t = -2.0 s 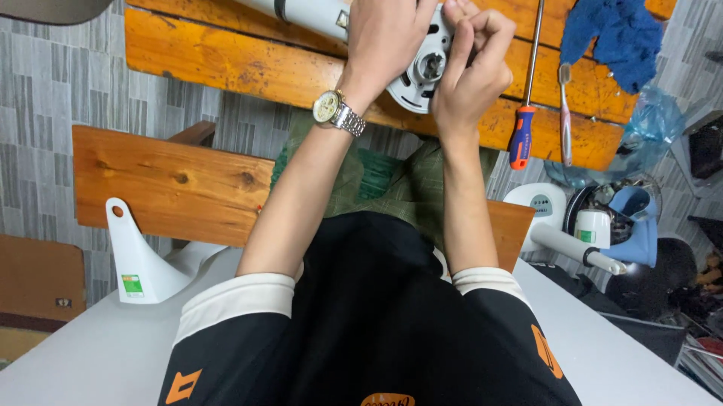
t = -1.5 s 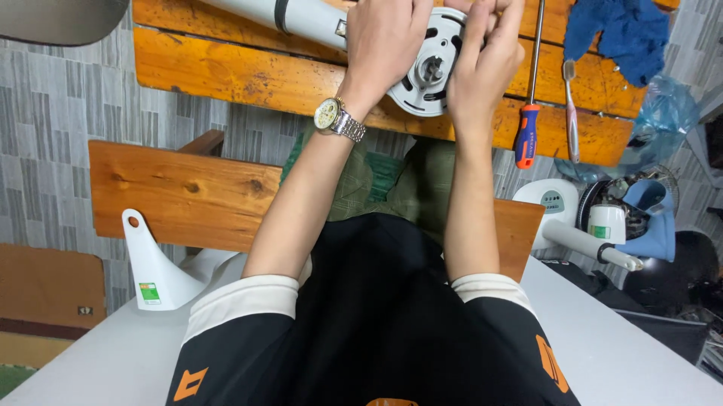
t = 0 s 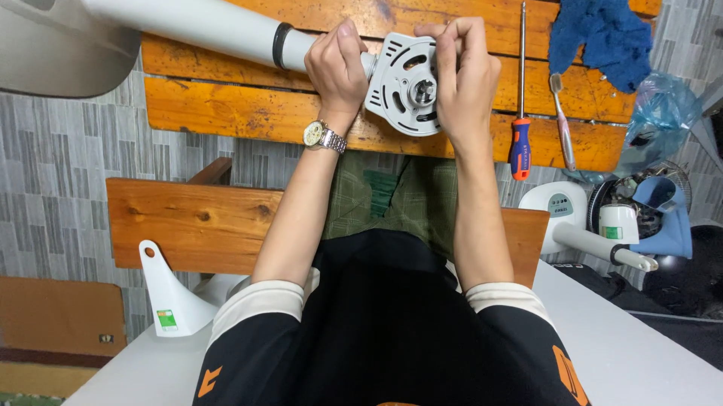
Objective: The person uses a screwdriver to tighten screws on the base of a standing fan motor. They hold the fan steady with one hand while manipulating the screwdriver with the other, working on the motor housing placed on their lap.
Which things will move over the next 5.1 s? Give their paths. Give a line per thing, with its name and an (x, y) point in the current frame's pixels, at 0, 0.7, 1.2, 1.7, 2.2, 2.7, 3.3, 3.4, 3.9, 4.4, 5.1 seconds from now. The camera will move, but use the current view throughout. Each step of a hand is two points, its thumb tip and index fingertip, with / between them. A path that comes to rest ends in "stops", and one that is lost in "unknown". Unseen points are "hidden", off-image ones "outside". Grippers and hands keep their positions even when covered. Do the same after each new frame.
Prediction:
white electric fan with exposed motor: (269, 42) (265, 44) (261, 46) (260, 43) (261, 37) (260, 33) (263, 31) (261, 29) (261, 27) (261, 27) (257, 22)
left hand: (343, 28)/(361, 51) (380, 32)/(371, 51) (399, 34)/(375, 47) (394, 34)/(372, 52) (387, 34)/(396, 35) (386, 35)/(393, 35) (380, 126)/(375, 35) (389, 116)/(377, 29) (388, 87)/(374, 41) (378, 99)/(374, 37) (383, 81)/(377, 36)
right hand: (446, 31)/(446, 47) (436, 40)/(440, 54) (432, 39)/(436, 50) (432, 35)/(437, 50) (435, 37)/(439, 52) (440, 35)/(445, 52) (451, 7)/(453, 25) (453, 1)/(454, 21) (447, 20)/(449, 36) (440, 21)/(441, 37) (441, 24)/(442, 38)

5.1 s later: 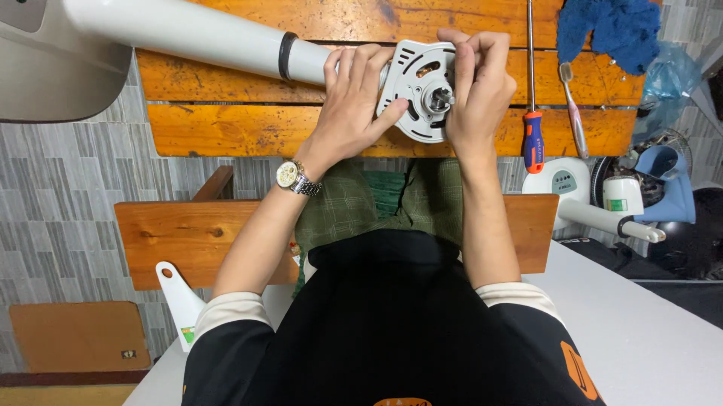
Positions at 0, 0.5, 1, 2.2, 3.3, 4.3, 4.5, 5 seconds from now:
left hand: (405, 100)/(394, 52) (417, 108)/(397, 56) stops
right hand: (467, 43)/(467, 55) (469, 42)/(470, 55) (468, 38)/(469, 53) (441, 120)/(442, 119) (429, 113)/(435, 121) (438, 115)/(439, 119) (434, 118)/(439, 120) (434, 122)/(434, 113)

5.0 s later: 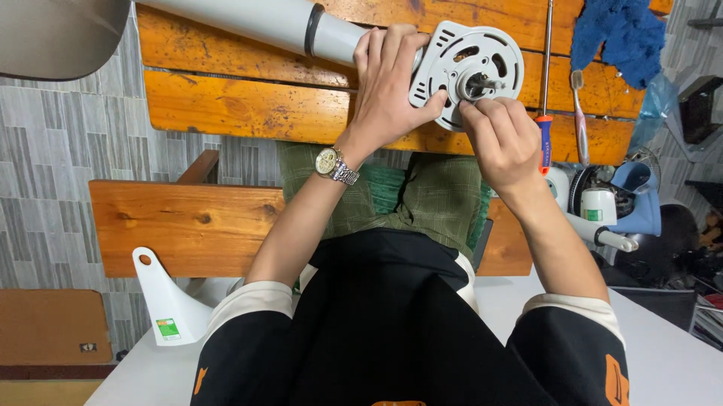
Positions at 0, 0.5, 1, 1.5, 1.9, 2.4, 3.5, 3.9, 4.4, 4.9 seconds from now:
right hand: (467, 111)/(466, 103) (455, 119)/(461, 110) (460, 112)/(466, 110) (460, 115)/(466, 107) (459, 117)/(471, 107) (470, 110)/(463, 106) (461, 112)/(457, 94) (458, 110)/(449, 96) (465, 102)/(445, 96) (462, 107)/(447, 99)

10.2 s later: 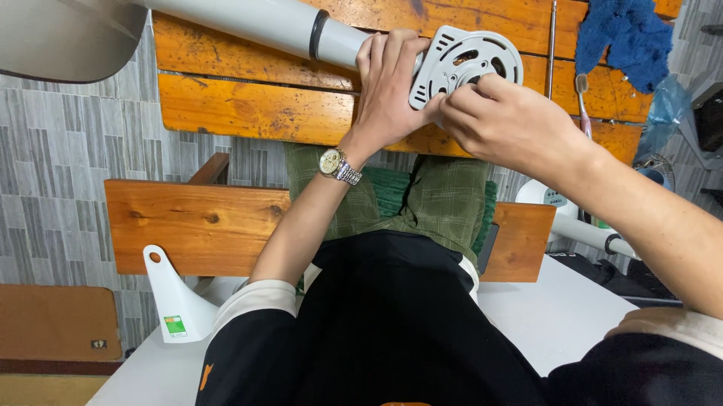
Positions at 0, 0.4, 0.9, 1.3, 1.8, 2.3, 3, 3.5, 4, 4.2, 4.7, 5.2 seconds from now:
blue and orange screwdriver: (549, 90) (549, 90) (549, 90) (549, 90) (553, 123) (633, 193) (621, 294) (574, 257) (563, 242) (561, 242) (597, 204) (590, 200)
right hand: (467, 110)/(441, 103) (465, 110)/(444, 101) (468, 111)/(445, 105) (600, 121)/(615, 111) (539, 132)/(558, 130) (617, 202)/(628, 194) (628, 341)/(637, 293) (576, 293)/(581, 244) (563, 277)/(573, 232) (555, 275)/(566, 231) (592, 227)/(644, 213) (631, 265)/(642, 230)

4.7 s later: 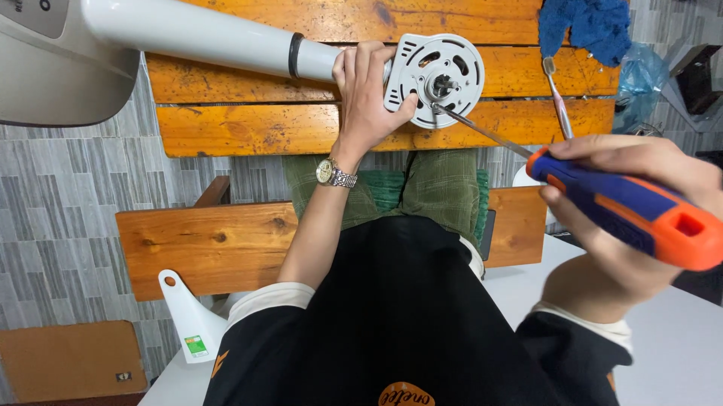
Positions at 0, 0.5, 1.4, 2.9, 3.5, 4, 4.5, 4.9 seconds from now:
blue and orange screwdriver: (540, 164) (512, 155) (531, 234) hidden hidden hidden hidden hidden
right hand: (548, 187)/(586, 168) (572, 211)/(577, 179) (515, 226)/(510, 217) (502, 133)/(570, 89) (599, 178)/(569, 137) (615, 184)/(525, 174) (589, 188)/(510, 182) (593, 180)/(506, 178)

